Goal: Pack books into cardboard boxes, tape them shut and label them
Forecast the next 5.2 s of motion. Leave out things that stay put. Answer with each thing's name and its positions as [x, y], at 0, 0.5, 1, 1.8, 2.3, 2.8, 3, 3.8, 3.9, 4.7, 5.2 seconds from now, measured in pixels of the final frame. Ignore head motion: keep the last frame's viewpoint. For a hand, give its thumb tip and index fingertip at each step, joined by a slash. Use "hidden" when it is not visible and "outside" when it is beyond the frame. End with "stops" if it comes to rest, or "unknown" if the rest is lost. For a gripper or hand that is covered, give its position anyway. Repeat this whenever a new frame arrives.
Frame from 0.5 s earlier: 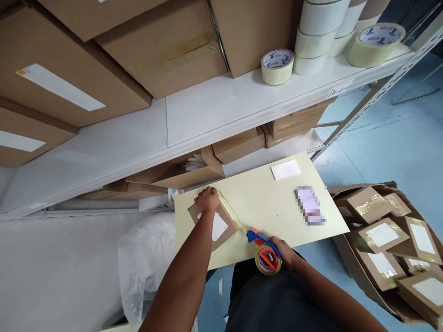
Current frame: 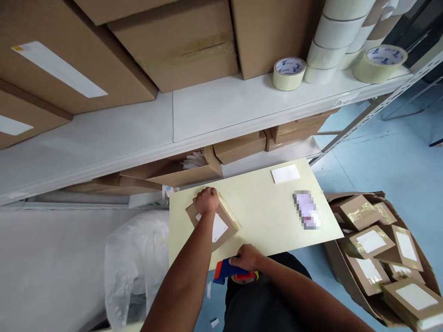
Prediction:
small cardboard box: [213, 222] [211, 225] [218, 227] [224, 223] [224, 225] [223, 227] [219, 232] [219, 228] stops
orange and blue tape dispenser: [270, 230] [276, 209] [276, 207] [276, 207] [274, 207] [236, 102] [232, 92] stops
left hand: [210, 189]/[212, 192] [206, 195]/[212, 194] [193, 205]/[200, 201] [187, 241]/[189, 230] [193, 239]/[196, 231] [196, 242]/[192, 228] [224, 246]/[228, 231] [277, 184]/[278, 174] [277, 182]/[279, 173] [274, 175]/[277, 173] [275, 176]/[276, 181]

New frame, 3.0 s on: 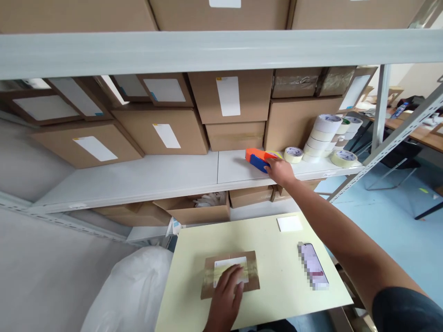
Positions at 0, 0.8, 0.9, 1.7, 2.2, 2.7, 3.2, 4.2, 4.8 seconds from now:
white adhesive label: [289, 223] [289, 223] [289, 223] [290, 221] [285, 224] [273, 219] [272, 221] [248, 225] [216, 262]
left hand: [240, 284]/[244, 268] [285, 232]/[286, 223] [285, 231]/[286, 223] [282, 224]/[285, 222] [283, 224]/[284, 229] [267, 216]/[265, 222] [263, 216]/[263, 224] [236, 223]/[235, 234] [193, 269]/[189, 255]
right hand: [267, 166]/[266, 161] [303, 222]/[300, 217] [304, 227]/[301, 221] [302, 229]/[300, 221] [289, 225]/[288, 221] [290, 228]/[281, 221] [280, 215]/[281, 209] [279, 214]/[281, 208] [231, 268]/[233, 276]

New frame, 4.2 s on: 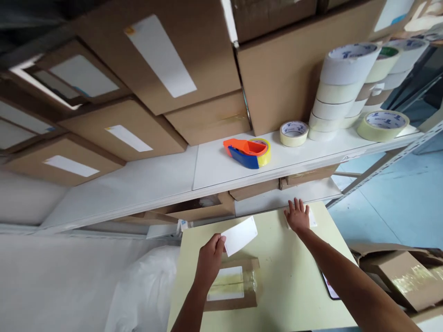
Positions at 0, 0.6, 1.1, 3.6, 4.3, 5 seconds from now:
white adhesive label: [239, 235] [170, 322] outside hidden outside [211, 304]
left hand: [223, 237]/[223, 248] [149, 323]/[149, 299] outside unknown
right hand: [286, 209]/[288, 201] outside outside [163, 227]/[172, 218] outside [220, 307]/[229, 303]

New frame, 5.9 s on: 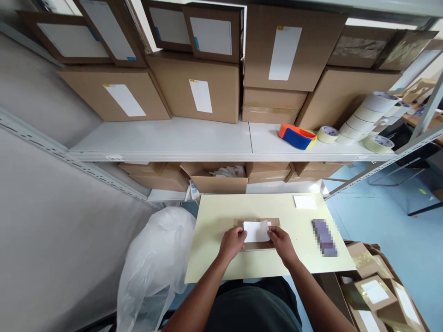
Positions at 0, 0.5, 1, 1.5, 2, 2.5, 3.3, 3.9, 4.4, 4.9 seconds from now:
small cardboard box: [258, 233] [258, 233] [258, 233] [258, 233] [258, 233] [258, 233] [258, 233] [268, 230] outside outside
white adhesive label: [257, 231] [257, 233] [257, 233] [255, 232] [255, 233] [256, 233] [255, 228] [264, 230] outside outside
left hand: [245, 232]/[247, 239] [245, 234]/[247, 240] [246, 236]/[247, 240] [243, 234]/[245, 231] [255, 250]/[258, 230] [264, 248]/[266, 226] [259, 249]/[263, 233] unknown
right hand: [266, 230]/[265, 230] [266, 233]/[264, 231] [259, 244]/[255, 228] [247, 250]/[252, 227] [258, 249]/[261, 226] [268, 248]/[270, 225] [262, 247]/[267, 223] [286, 248]/[296, 230] outside outside

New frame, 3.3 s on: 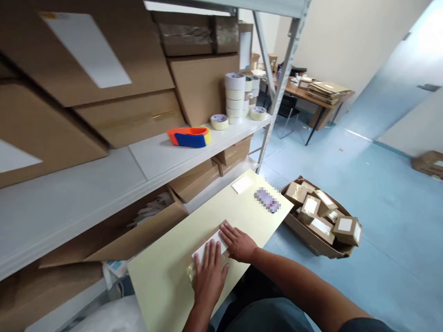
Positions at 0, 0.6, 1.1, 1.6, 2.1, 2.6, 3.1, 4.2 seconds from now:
small cardboard box: [210, 254] [225, 239] [326, 243] [342, 246] [332, 249] [334, 247] [328, 224] [328, 224]
white adhesive label: [210, 247] [219, 242] [320, 243] [340, 247] [330, 249] [332, 247] [328, 223] [328, 223]
right hand: [227, 257]/[219, 233] [242, 242]/[245, 218] [362, 237]/[355, 230] [384, 233]/[378, 228] [379, 241]/[375, 239] [384, 245]/[383, 245] [377, 231]/[375, 233] [305, 216]/[300, 214]

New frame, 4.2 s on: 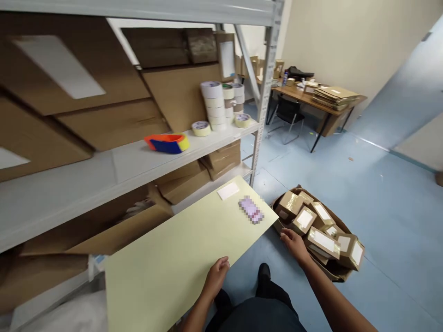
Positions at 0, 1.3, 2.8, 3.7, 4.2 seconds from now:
small pink book: hidden hidden hidden outside [186, 266]
left hand: [229, 263]/[229, 258] [184, 304]/[172, 291] unknown
right hand: [281, 234]/[279, 230] [212, 269]/[216, 253] unknown

